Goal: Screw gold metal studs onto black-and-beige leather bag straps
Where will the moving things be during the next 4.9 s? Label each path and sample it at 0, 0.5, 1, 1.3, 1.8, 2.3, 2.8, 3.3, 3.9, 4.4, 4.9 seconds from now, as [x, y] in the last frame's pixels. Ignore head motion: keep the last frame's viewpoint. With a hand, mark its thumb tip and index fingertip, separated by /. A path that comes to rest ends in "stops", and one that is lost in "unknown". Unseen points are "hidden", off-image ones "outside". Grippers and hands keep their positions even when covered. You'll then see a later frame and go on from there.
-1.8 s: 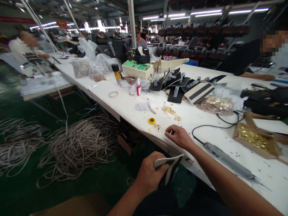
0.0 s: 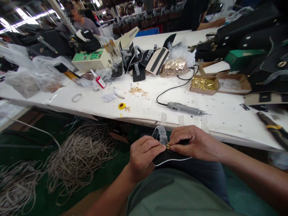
black-and-beige leather bag panel with strap: [168, 155] [170, 140] [163, 126] [163, 121] [162, 118] [162, 120] [162, 122] [164, 124] [160, 141] [160, 136] [163, 129]
gold metal stud: [168, 146] [166, 138] hidden hidden hidden hidden hidden hidden hidden hidden hidden
right hand: [170, 150]/[171, 153] [170, 146]/[168, 142] [168, 125]/[170, 125] [166, 119]/[166, 118] [166, 117]/[165, 117] [166, 117]/[165, 117] [165, 117]/[164, 117] [165, 117]/[166, 117] [170, 117]/[169, 111] [175, 119]/[173, 117] [228, 111]/[225, 112]

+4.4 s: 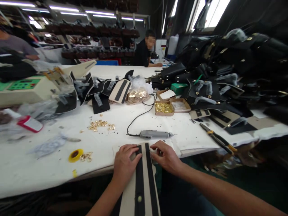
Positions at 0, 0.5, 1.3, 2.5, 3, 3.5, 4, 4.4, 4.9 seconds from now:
black-and-beige leather bag panel with strap: [141, 183] [142, 169] [142, 156] [142, 159] [142, 159] [142, 160] [140, 178] [142, 191] [143, 169]
right hand: [153, 153]/[151, 150] [188, 130]/[186, 130] [178, 125]/[176, 126] [176, 125]/[175, 127] [176, 125]/[175, 126] [148, 146]/[149, 149] [144, 154]/[144, 156] [142, 152]/[143, 154] [141, 151]/[140, 153]

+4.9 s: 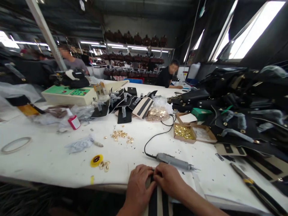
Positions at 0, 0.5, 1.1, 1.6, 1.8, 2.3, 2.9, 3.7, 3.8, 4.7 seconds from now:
black-and-beige leather bag panel with strap: [158, 201] [156, 191] [154, 215] outside [154, 214] [157, 198] outside outside outside outside
grey corded electric screwdriver: [175, 162] [175, 162] [175, 162] [175, 162] [175, 162] [175, 162] [175, 162] [176, 153] [176, 149] [168, 155]
right hand: [157, 176]/[156, 179] [158, 177]/[156, 178] [158, 177]/[157, 179] [156, 178]/[158, 179] [158, 179]/[156, 180] [157, 179]/[155, 178] [157, 175]/[158, 180] [177, 153]/[173, 153] [178, 147]/[172, 150] [154, 160]/[160, 164]

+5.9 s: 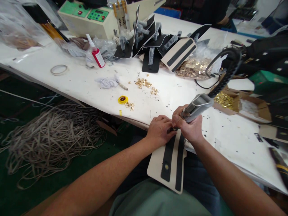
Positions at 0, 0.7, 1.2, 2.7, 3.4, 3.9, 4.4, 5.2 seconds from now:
black-and-beige leather bag panel with strap: [168, 160] [170, 159] [171, 158] [201, 190] [194, 178] hidden hidden outside
gold metal stud: hidden hidden hidden [191, 137] [191, 137] hidden hidden outside
grey corded electric screwdriver: [194, 110] [201, 114] [207, 115] [213, 130] stops
left hand: [176, 131]/[175, 126] [176, 131]/[175, 127] [177, 133]/[175, 126] [193, 187]/[202, 194] [194, 184]/[192, 186] unknown
right hand: [173, 116]/[177, 119] [176, 118]/[182, 121] [184, 116]/[187, 120] [214, 185]/[199, 172] [194, 149]/[188, 146] unknown

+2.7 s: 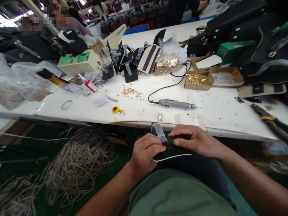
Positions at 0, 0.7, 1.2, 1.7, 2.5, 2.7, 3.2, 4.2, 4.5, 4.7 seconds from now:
black-and-beige leather bag panel with strap: [168, 150] [165, 145] hidden hidden [169, 171] [172, 176] [174, 180] [177, 178] [177, 177] [178, 176]
gold metal stud: [160, 118] [160, 118] hidden hidden [164, 164] [167, 165] [170, 166] [175, 166] [175, 166] [174, 163]
right hand: [175, 143]/[170, 140] [168, 126]/[166, 126] unknown

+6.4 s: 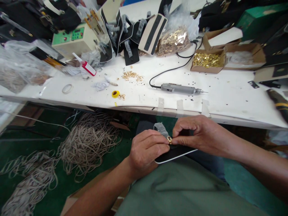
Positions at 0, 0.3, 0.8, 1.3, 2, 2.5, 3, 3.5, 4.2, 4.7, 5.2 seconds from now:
black-and-beige leather bag panel with strap: [173, 151] [171, 152] [174, 146] [174, 150] [169, 132] [158, 108] [160, 104] [159, 108] [158, 120] [161, 121] [162, 122]
gold metal stud: [170, 140] [169, 140] [172, 139] [172, 144] [169, 129] hidden hidden hidden hidden hidden hidden
left hand: [168, 152]/[171, 151] [171, 153]/[171, 151] [169, 146]/[174, 145] [165, 151]/[172, 150] [166, 133]/[168, 133] [163, 101]/[162, 97] [162, 105]/[158, 99] [164, 106]/[157, 91] [164, 104]/[164, 98] stops
right hand: [171, 141]/[175, 142] [180, 153]/[173, 147] [177, 145]/[173, 143] [178, 149]/[172, 147] [174, 132]/[170, 133] [166, 100]/[166, 100] [165, 102]/[165, 102] [163, 103]/[165, 103] [163, 100]/[166, 100] [164, 99]/[167, 100] [173, 93]/[174, 90]

